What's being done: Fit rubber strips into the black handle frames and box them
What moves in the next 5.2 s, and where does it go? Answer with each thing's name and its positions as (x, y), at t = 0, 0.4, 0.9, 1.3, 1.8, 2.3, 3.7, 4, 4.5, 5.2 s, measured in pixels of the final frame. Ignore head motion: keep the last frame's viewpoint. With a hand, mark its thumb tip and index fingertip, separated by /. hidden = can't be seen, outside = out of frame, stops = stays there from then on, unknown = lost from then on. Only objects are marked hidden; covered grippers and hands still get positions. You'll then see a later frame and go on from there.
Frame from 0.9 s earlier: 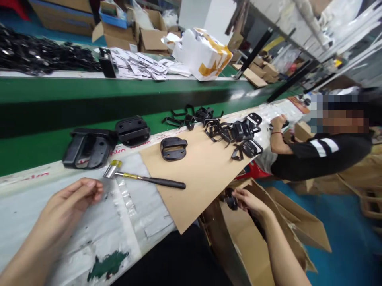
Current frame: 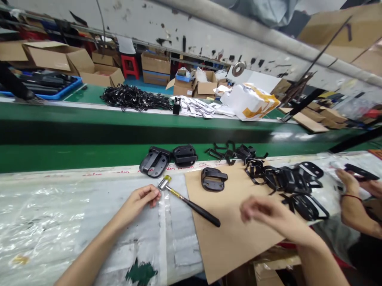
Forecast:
black plastic handle frame: (213, 179) (213, 179) (217, 180) (166, 166) (165, 175) (167, 177) (167, 186) (166, 184) (165, 191) (167, 185)
black U-shaped strip: hidden (214, 150) (231, 140) (207, 154) (168, 167) (171, 175) (166, 184) (165, 182) (163, 188) (166, 183)
left hand: (162, 190)/(159, 198) (163, 189)/(160, 198) (225, 176)/(218, 175) (162, 159)/(167, 161) (151, 168)/(159, 173) (160, 174)/(163, 177) (160, 178)/(164, 178) (156, 175)/(159, 174) (144, 166)/(145, 186) (150, 175)/(155, 174)
right hand: (245, 211)/(244, 218) (210, 148)/(212, 148) (236, 137)/(233, 141) (209, 158)/(205, 154) (174, 166)/(180, 170) (175, 162)/(171, 169) (170, 169)/(174, 165) (154, 193)/(162, 155) (152, 201)/(152, 169) (160, 200)/(158, 164)

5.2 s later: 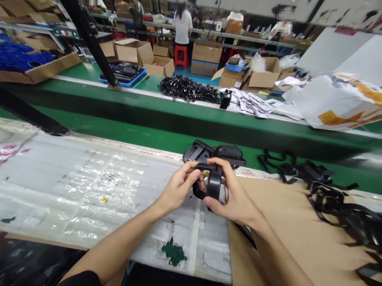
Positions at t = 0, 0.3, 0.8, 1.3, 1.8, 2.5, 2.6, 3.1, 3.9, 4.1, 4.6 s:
black plastic handle frame: (209, 183) (210, 189) (217, 186) (220, 185) (202, 194) (195, 182) (193, 185) (192, 185) (194, 184) (193, 185) (192, 186)
black U-shaped strip: (215, 184) (215, 189) (223, 185) (226, 183) hidden hidden hidden hidden hidden hidden hidden
yellow-tipped mallet with black grip: (244, 232) (244, 232) (244, 232) (244, 232) (240, 218) (236, 208) (224, 213) (203, 217) (220, 220) (206, 220) (211, 221)
left hand: (202, 171)/(203, 170) (197, 165)/(197, 174) (199, 164)/(202, 184) (201, 167)/(205, 182) (199, 165)/(195, 181) (195, 169)/(182, 180) (193, 172)/(179, 181) (190, 175)/(178, 187) (190, 174)/(177, 187) stops
right hand: (205, 198)/(209, 162) (206, 204)/(206, 165) (213, 199)/(213, 157) (219, 191)/(213, 159) (195, 217)/(201, 162) (239, 215)/(231, 217) (232, 223)/(223, 219) (209, 236)/(201, 231) (222, 236)/(208, 243) (215, 235)/(204, 247) (219, 239)/(205, 248)

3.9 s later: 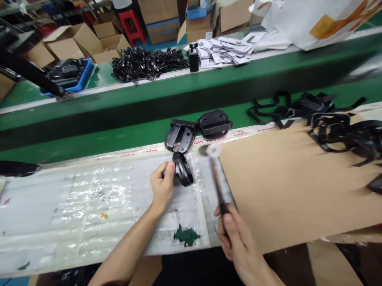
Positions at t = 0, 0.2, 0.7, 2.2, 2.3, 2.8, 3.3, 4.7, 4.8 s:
black plastic handle frame: (181, 169) (181, 171) (180, 173) (185, 179) (182, 177) (179, 172) (181, 172) (176, 176) (176, 176)
yellow-tipped mallet with black grip: (220, 193) (206, 198) (211, 198) (227, 161) (228, 159) (222, 175) (210, 204) (216, 205) (219, 203)
left hand: (171, 162)/(166, 179) (170, 163)/(165, 181) (170, 164)/(165, 182) (159, 173)/(173, 168) (163, 182)/(165, 163) (169, 167)/(169, 185) (173, 167)/(167, 182) stops
right hand: (222, 210)/(214, 218) (216, 211)/(210, 223) (219, 215)/(211, 225) (202, 196)/(205, 192) (203, 195)/(207, 190) (225, 190)/(218, 190) (215, 214)/(208, 211) (220, 217)/(217, 217) (222, 216)/(220, 215)

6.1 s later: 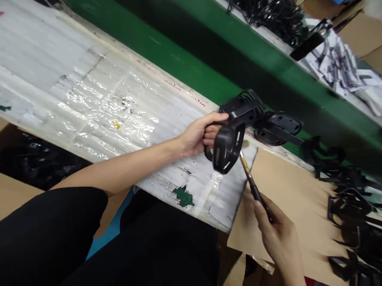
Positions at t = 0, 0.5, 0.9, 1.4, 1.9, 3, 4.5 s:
black plastic handle frame: (227, 146) (232, 142) (263, 143) (262, 177) (297, 201) (241, 192) (175, 283)
yellow-tipped mallet with black grip: (252, 185) (257, 160) stops
left hand: (233, 113)/(206, 129) (236, 101)/(209, 129) (249, 111)/(235, 147) (259, 146)/(234, 173) (278, 185)/(251, 191) (228, 165)/(220, 165) outside/(179, 278)
right hand: (252, 201)/(249, 194) (237, 173)/(240, 157) (240, 168)/(241, 160) (261, 199)/(272, 142) (288, 214)/(295, 157) (270, 191)/(264, 162) outside

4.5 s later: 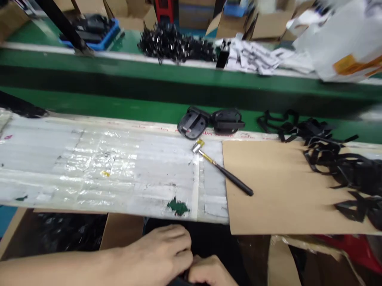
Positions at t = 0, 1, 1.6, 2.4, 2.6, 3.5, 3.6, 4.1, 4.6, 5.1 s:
black plastic handle frame: (181, 280) (188, 211) (201, 193) (237, 175) (223, 180) (192, 160) (190, 160) (193, 148) (212, 171) (216, 190)
left hand: outside/(185, 276) (197, 250)/(203, 193) (216, 193)/(205, 163) (201, 161)/(208, 142) (206, 162)/(213, 149) (180, 140)/(179, 129) (182, 142)/(176, 129) (209, 149)/(206, 154) (207, 166)/(208, 154) (200, 166)/(210, 161)
right hand: outside (218, 204)/(218, 232) (212, 174)/(202, 165) unknown

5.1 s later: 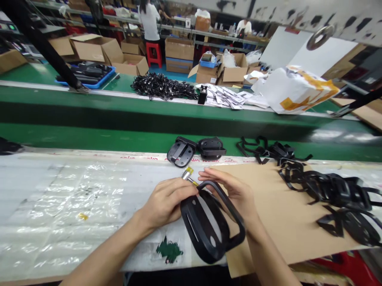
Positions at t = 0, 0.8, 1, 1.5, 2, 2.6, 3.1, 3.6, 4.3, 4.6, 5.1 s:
black plastic handle frame: (208, 223) (202, 167) (193, 163) (191, 184) (197, 199) (212, 285) outside (213, 231) (207, 181) (206, 182) (205, 175)
left hand: (191, 198)/(199, 193) (188, 179)/(190, 178) (190, 174)/(190, 176) (182, 167)/(181, 181) (191, 172)/(184, 193) (213, 271)/(192, 282) outside (193, 203)/(199, 214) (193, 186)/(195, 192) (192, 184)/(192, 192) (184, 178)/(187, 169)
right hand: (207, 186)/(203, 172) (199, 183)/(198, 175) (193, 186)/(187, 172) (213, 208)/(227, 168) (193, 209)/(192, 176) outside/(199, 261) outside unknown

